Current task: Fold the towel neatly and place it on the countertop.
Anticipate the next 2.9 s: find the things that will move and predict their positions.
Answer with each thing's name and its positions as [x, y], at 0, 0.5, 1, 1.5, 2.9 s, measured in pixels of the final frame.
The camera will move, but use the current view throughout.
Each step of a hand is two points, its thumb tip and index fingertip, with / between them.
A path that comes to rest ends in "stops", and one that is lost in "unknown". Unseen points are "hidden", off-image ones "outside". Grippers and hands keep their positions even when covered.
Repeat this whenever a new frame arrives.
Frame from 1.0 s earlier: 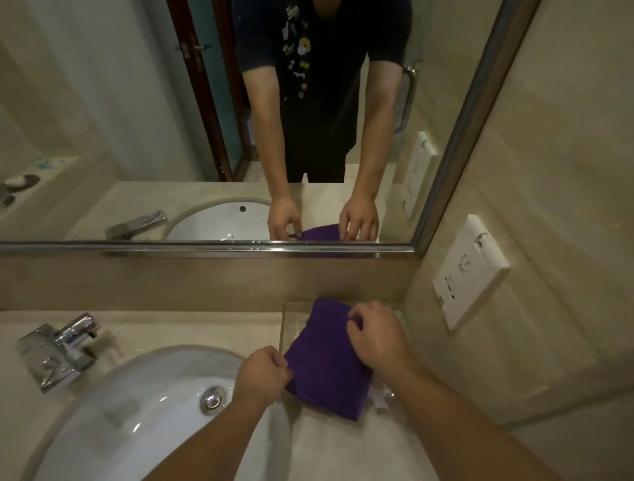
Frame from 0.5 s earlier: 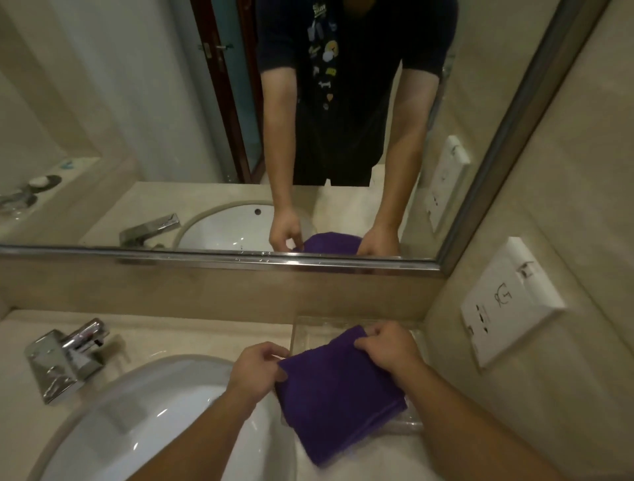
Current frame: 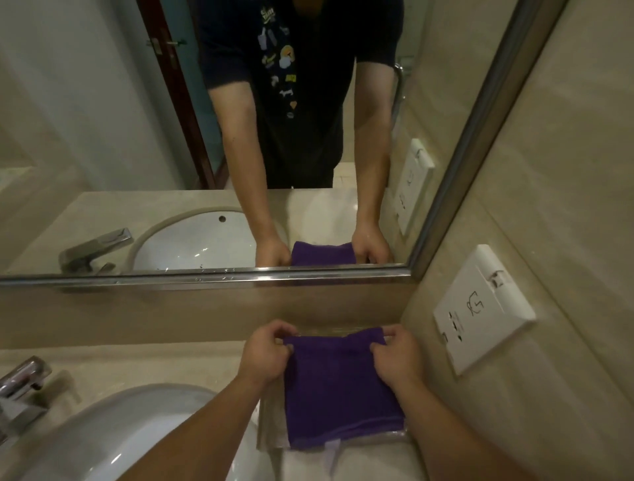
left hand: [289, 347]/[298, 334] [341, 368]/[330, 331] [335, 370]/[333, 331] [337, 371]/[328, 336] [336, 378]/[324, 337]
right hand: [376, 343]/[377, 336] [344, 361]/[347, 333] [347, 388]/[358, 360] [344, 365]/[355, 345] [346, 382]/[348, 341]

